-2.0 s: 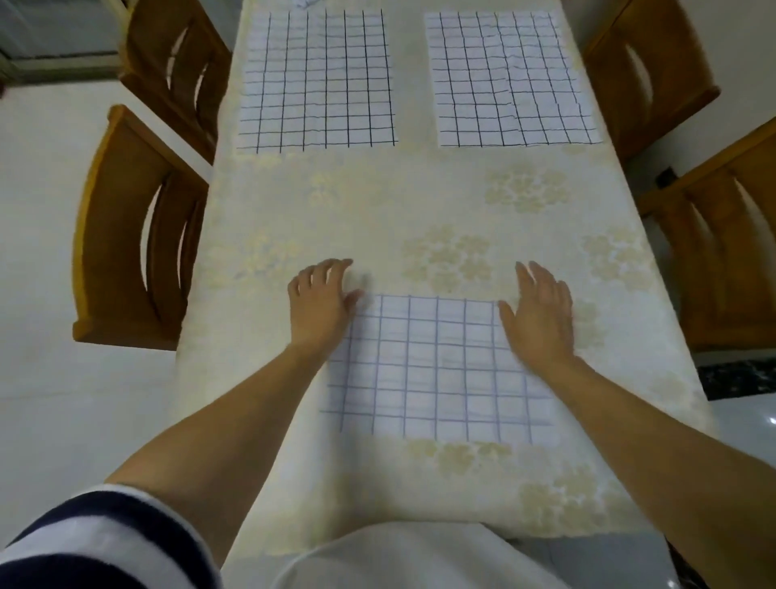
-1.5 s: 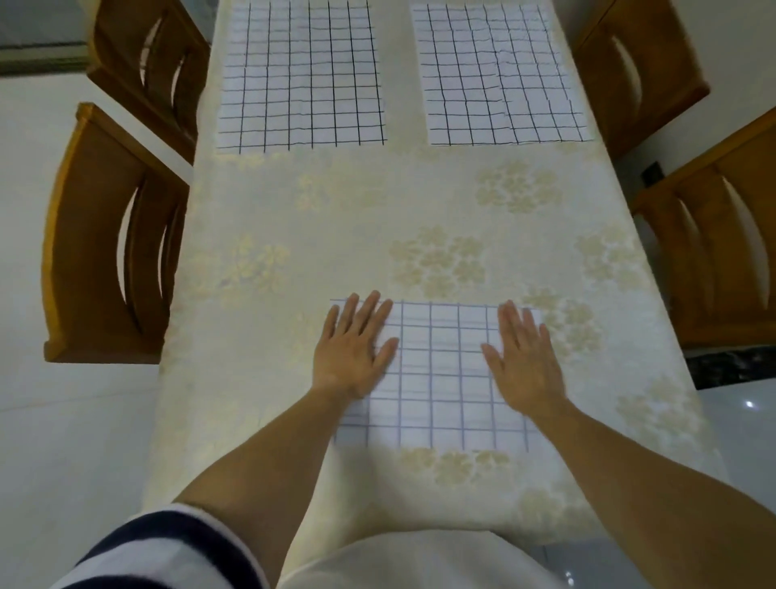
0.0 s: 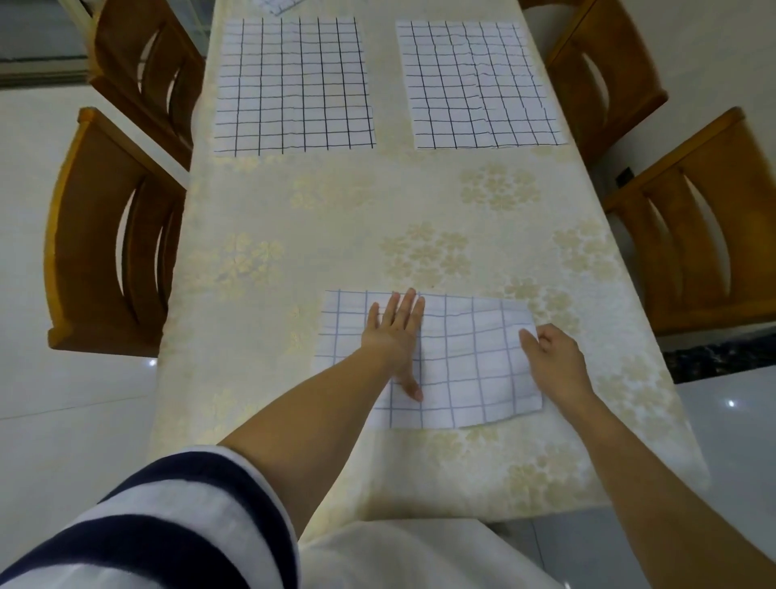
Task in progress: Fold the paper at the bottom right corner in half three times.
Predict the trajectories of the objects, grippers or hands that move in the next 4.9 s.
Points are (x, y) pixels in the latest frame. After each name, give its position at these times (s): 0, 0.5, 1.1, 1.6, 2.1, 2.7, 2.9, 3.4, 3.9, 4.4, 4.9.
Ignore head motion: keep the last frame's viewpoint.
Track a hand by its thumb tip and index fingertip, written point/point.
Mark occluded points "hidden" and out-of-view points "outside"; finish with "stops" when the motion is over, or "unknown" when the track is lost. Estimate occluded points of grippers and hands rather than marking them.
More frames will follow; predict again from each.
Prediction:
white checked paper with blue grid lines: (434, 361) (432, 360) (365, 361) (358, 356) (358, 357) (365, 360) (366, 357) (370, 359) (372, 367) (368, 359) (400, 391)
left hand: (419, 398)/(414, 296) (421, 400)/(415, 296) (321, 333)/(311, 294) (308, 329)/(313, 296) (307, 326)/(308, 293) (325, 344)/(320, 302) (327, 344)/(320, 301) (328, 344)/(322, 303) (376, 331)/(384, 297) (365, 333)/(355, 281) (412, 323)/(399, 320)
right hand: (523, 332)/(529, 350) (503, 324)/(485, 316) (376, 323)/(387, 288) (332, 371)/(344, 308) (331, 390)/(335, 317) (414, 329)/(411, 299) (411, 347)/(412, 296) (414, 413)/(418, 333) (379, 332)/(390, 291) (410, 346)/(436, 337) (444, 363)/(451, 367)

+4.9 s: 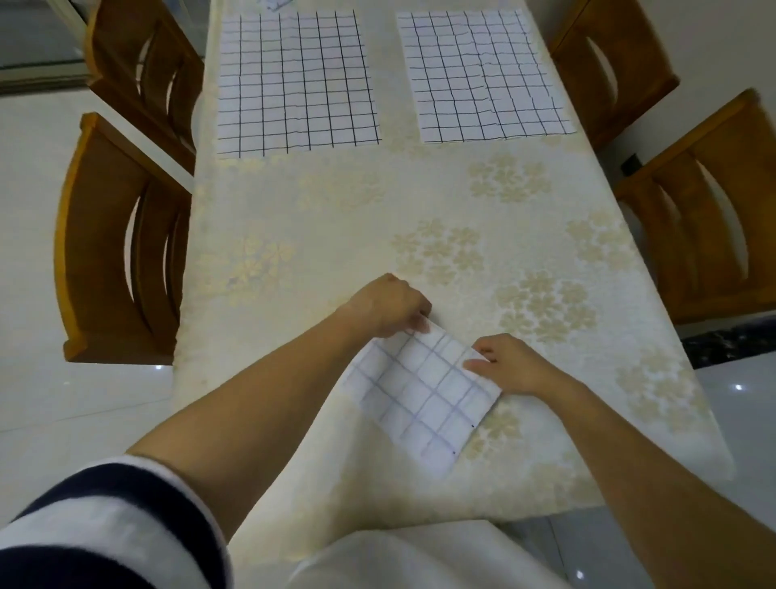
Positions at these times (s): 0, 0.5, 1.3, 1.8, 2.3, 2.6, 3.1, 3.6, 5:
white checked paper with blue grid lines: (420, 391) (435, 376) (442, 374) (439, 375) (440, 376) (441, 375) (398, 372) stops
left hand: (429, 322)/(415, 319) (419, 360)/(412, 317) (425, 414)/(426, 321) (425, 424)/(424, 317) (433, 420)/(423, 317) (438, 412)/(424, 312) (379, 376)/(364, 315) (363, 352)/(357, 311) (368, 359)/(371, 322)
right hand: (463, 361)/(471, 365) (481, 334)/(502, 325) (488, 368)/(490, 374) (481, 368)/(477, 362) (480, 369)/(473, 359) (470, 370)/(468, 375) (410, 354)/(412, 318) (404, 359)/(404, 327) (416, 408)/(432, 330)

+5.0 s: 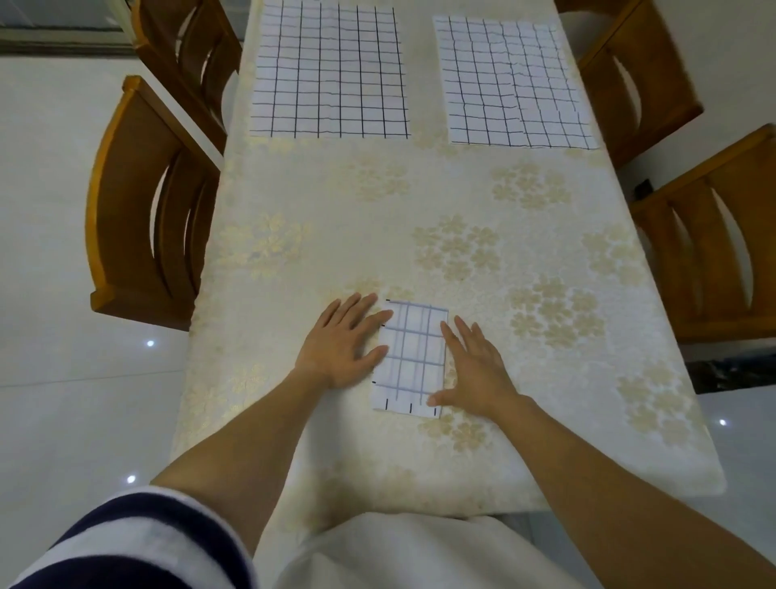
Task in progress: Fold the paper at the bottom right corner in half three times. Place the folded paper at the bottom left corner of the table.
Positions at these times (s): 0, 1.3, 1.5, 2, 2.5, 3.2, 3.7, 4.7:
white checked paper with blue grid lines: (410, 358) (439, 367) (433, 368) (439, 366) (440, 364) (443, 368) (439, 367) (482, 391)
left hand: (382, 342)/(387, 308) (429, 341)/(432, 316) (422, 360)/(430, 327) (401, 351)/(398, 314) (441, 371)/(438, 333) (426, 366)/(429, 332) (397, 361)/(393, 323) (439, 357)/(448, 374)
right hand: (424, 395)/(446, 321) (445, 343)/(456, 306) (438, 362)/(448, 327) (471, 353)/(495, 320) (437, 355)/(448, 322) (432, 370)/(437, 330) (476, 370)/(487, 330) (532, 368)/(525, 367)

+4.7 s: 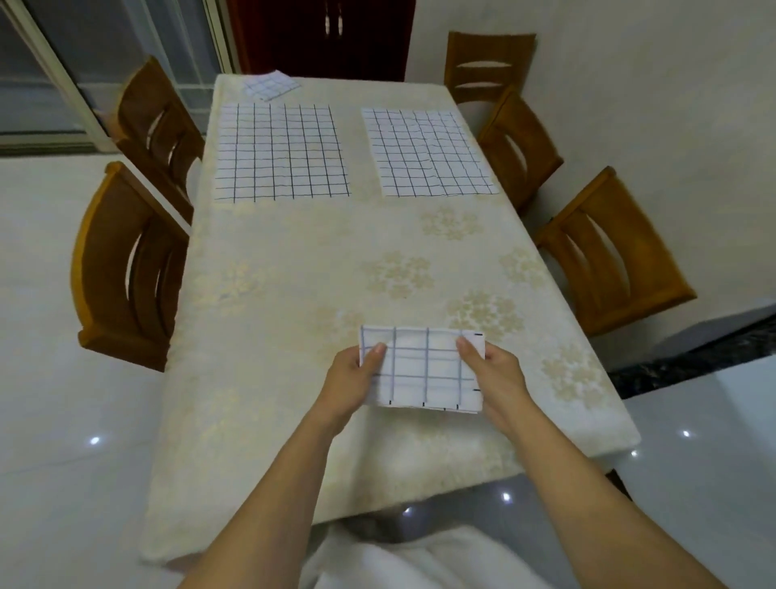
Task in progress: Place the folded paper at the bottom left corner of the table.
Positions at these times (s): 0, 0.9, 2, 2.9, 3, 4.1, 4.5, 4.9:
white checked paper with blue grid lines: (422, 368) (279, 582) outside outside outside outside outside outside
left hand: (384, 345)/(395, 360) outside/(223, 583) outside outside outside outside outside outside
right hand: (456, 342)/(453, 345) (342, 530)/(334, 526) outside outside outside outside outside outside

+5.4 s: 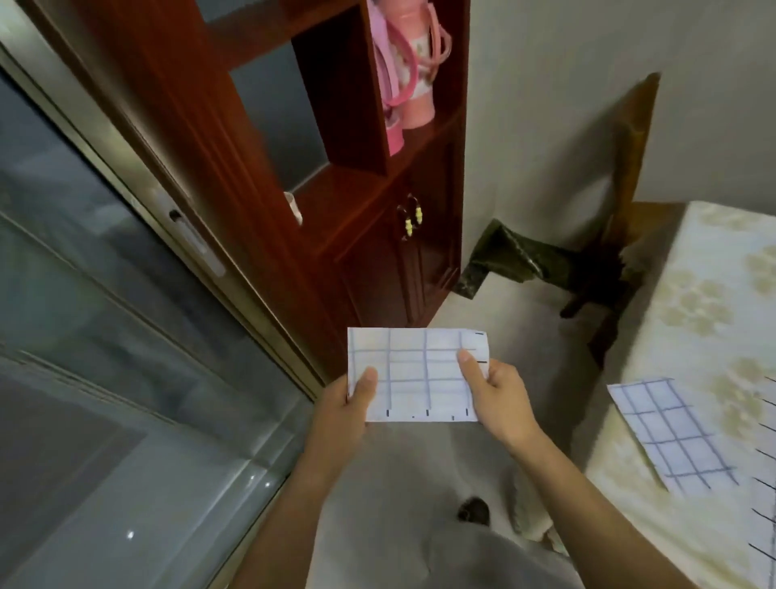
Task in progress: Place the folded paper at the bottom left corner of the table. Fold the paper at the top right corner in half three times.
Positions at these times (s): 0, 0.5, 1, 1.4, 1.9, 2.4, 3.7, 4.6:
white checked paper with blue grid lines: (418, 374) (491, 247) (664, 225) (697, 284) (690, 330) (694, 336) (694, 326) (694, 326)
left hand: (377, 370)/(389, 374) (453, 231)/(457, 251) (634, 188)/(633, 202) (688, 243)/(676, 252) (693, 295)/(685, 287) (687, 308)/(745, 319) (640, 441)/(657, 457) outside
right hand: (463, 352)/(455, 385) (533, 230)/(525, 259) (714, 227)/(691, 266) (731, 305)/(714, 321) (706, 359)/(696, 360) (686, 332)/(733, 347) (567, 517)/(577, 540) outside

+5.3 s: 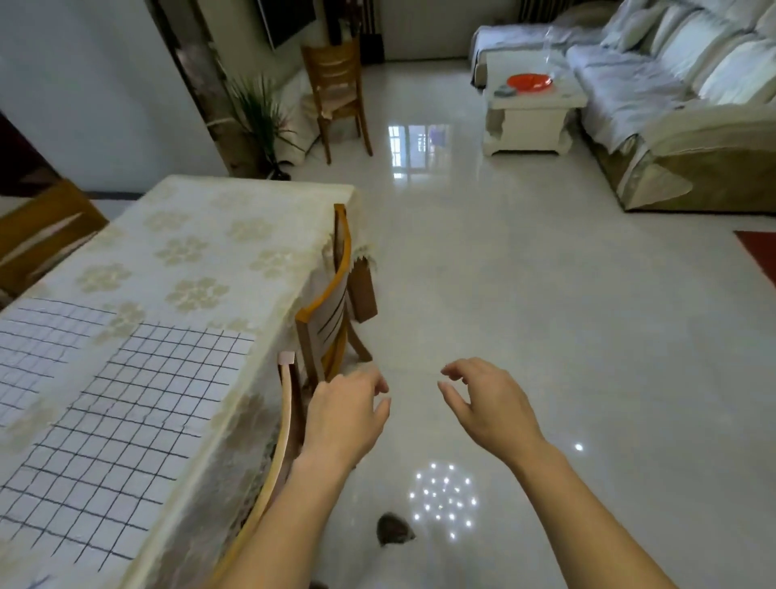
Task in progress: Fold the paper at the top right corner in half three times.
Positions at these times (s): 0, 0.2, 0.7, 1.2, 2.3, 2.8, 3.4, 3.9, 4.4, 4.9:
left hand: (392, 390)/(390, 380) (385, 320)/(382, 315) (391, 210)/(389, 211) (388, 136)/(384, 141) (290, 117)/(288, 123) (265, 114)/(263, 122) (219, 143)/(217, 154) (180, 186)/(181, 198) (108, 273)/(97, 289) (106, 283)/(94, 302)
right hand: (442, 383)/(445, 372) (432, 315)/(433, 306) (428, 217)/(428, 217) (419, 137)/(417, 140) (309, 104)/(306, 108) (264, 102)/(262, 107) (212, 129)/(207, 135) (166, 182)/(164, 189) (96, 273)/(80, 287) (92, 291)/(72, 305)

